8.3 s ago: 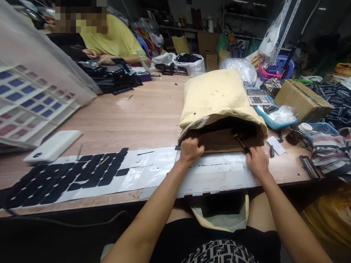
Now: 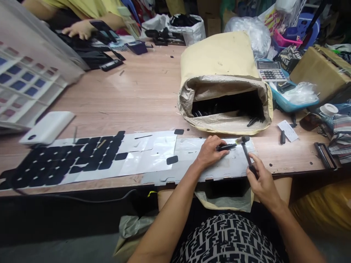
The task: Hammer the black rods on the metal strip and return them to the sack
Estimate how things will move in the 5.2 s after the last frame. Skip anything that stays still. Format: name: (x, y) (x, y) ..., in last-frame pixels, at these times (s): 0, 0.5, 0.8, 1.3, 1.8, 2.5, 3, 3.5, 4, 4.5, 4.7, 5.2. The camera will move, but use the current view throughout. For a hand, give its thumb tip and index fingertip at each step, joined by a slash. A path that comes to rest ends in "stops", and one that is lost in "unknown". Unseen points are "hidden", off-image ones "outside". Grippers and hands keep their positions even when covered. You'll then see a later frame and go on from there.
small hammer with black grip: (248, 158) (239, 158) (237, 156) (251, 138) (248, 137) (245, 135) (246, 135) (246, 135) (252, 146) (243, 157) (241, 155) (250, 144)
black rod: (226, 148) (226, 146) (226, 145) (229, 144) (235, 179) hidden hidden hidden hidden hidden hidden hidden
left hand: (228, 151)/(228, 145) (228, 149)/(228, 145) (228, 148)/(228, 145) (228, 146)/(229, 145) (230, 176)/(231, 175) (233, 179)/(228, 184) (220, 110)/(217, 109) (236, 148)/(235, 143) (233, 147)/(232, 143) (233, 146)/(232, 143) (234, 147)/(230, 144) (234, 147)/(232, 142)
right hand: (249, 169)/(249, 153) (241, 167)/(238, 151) (238, 166)/(236, 150) (251, 143)/(250, 132) (249, 141)/(248, 132) (249, 143)/(248, 133) (249, 144)/(248, 133) (248, 143)/(247, 133) (255, 150)/(251, 140) (246, 162)/(241, 152) (243, 162)/(239, 150) (252, 148)/(249, 140)

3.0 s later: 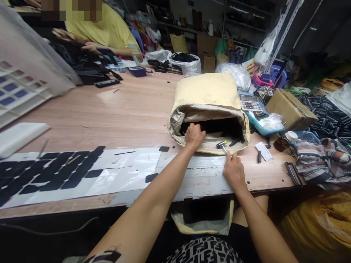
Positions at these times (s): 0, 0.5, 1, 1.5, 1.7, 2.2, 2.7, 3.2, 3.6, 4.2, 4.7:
small hammer with black grip: (227, 154) (227, 154) (230, 164) (222, 174) (220, 172) (229, 163) (237, 162) (240, 163) (245, 166) (241, 166) (226, 174)
black rod: hidden (214, 162) (213, 162) (212, 161) (212, 161) (214, 161) (214, 198) hidden hidden hidden hidden
left hand: (205, 131)/(202, 130) (217, 166)/(216, 162) (214, 165)/(214, 161) (215, 165)/(213, 162) (215, 165)/(212, 162) (215, 165)/(214, 160) (211, 197)/(212, 195) (214, 194)/(217, 188) (237, 142)/(234, 141) (212, 166)/(212, 163) (212, 165)/(214, 162)
right hand: (230, 162)/(229, 152) (229, 161)/(228, 152) (232, 168)/(229, 158) (224, 179)/(220, 169) (221, 179)/(218, 168) (230, 166)/(229, 158) (236, 162)/(234, 157) (238, 166)/(238, 158) (244, 162)/(244, 159) (238, 163)/(239, 157) (225, 178)/(223, 169)

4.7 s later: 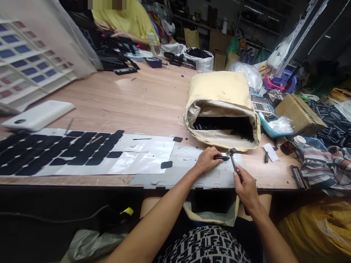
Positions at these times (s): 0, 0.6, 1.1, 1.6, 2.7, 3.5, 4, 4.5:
small hammer with black grip: (236, 169) (230, 170) (242, 161) (243, 162) (246, 163) (240, 171) (232, 171) (241, 158)
black rod: hidden hidden hidden hidden (237, 136) (226, 157) (225, 156) (228, 158)
left hand: (221, 160)/(223, 157) (222, 159)/(223, 157) (223, 159)/(223, 160) (215, 206)/(216, 200) (235, 140)/(234, 138) (226, 159)/(226, 156) (226, 158)/(225, 158) (226, 159)/(225, 159)
right hand: (235, 173)/(233, 165) (230, 174)/(228, 165) (241, 163)/(240, 158) (241, 163)/(242, 158) (245, 163)/(244, 158) (239, 173)/(237, 164) (232, 174)/(230, 166) (240, 159)/(238, 155)

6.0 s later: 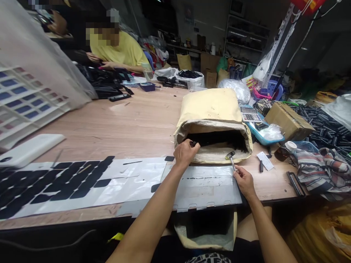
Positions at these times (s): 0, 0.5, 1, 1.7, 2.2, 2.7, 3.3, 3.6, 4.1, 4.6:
small hammer with black grip: (235, 170) (235, 170) (235, 175) (223, 183) (233, 170) (233, 170) (233, 172) (233, 171) (233, 171) (229, 181)
black rod: (192, 144) (218, 171) (217, 168) (213, 168) (217, 170) (215, 217) hidden hidden hidden hidden
left hand: (198, 144)/(194, 144) (216, 173)/(217, 170) (216, 172)/(215, 169) (216, 171)/(214, 171) (216, 170)/(214, 171) (213, 220)/(212, 216) (205, 141)/(202, 144) (208, 143)/(204, 145) (215, 173)/(215, 170) (214, 172)/(216, 170)
right hand: (235, 170)/(233, 166) (234, 171)/(232, 166) (233, 179)/(231, 170) (222, 187)/(220, 178) (231, 172)/(230, 167) (231, 172)/(230, 167) (231, 172)/(230, 168) (232, 173)/(230, 168) (231, 172)/(230, 167) (229, 185)/(227, 176)

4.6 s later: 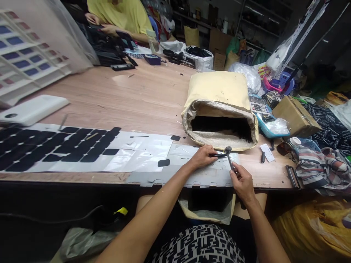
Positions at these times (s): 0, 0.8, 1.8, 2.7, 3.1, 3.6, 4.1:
small hammer with black grip: (233, 168) (234, 159) (237, 156) (238, 156) (238, 156) (230, 167) (224, 167)
left hand: (217, 158)/(220, 156) (217, 157)/(219, 156) (218, 172)/(219, 165) (217, 156)/(217, 154) stops
right hand: (232, 171)/(230, 163) (232, 161)/(231, 154) (235, 156)/(235, 152) (236, 156)/(235, 152) (236, 156)/(235, 151) (229, 170)/(227, 162) (223, 169)/(221, 163)

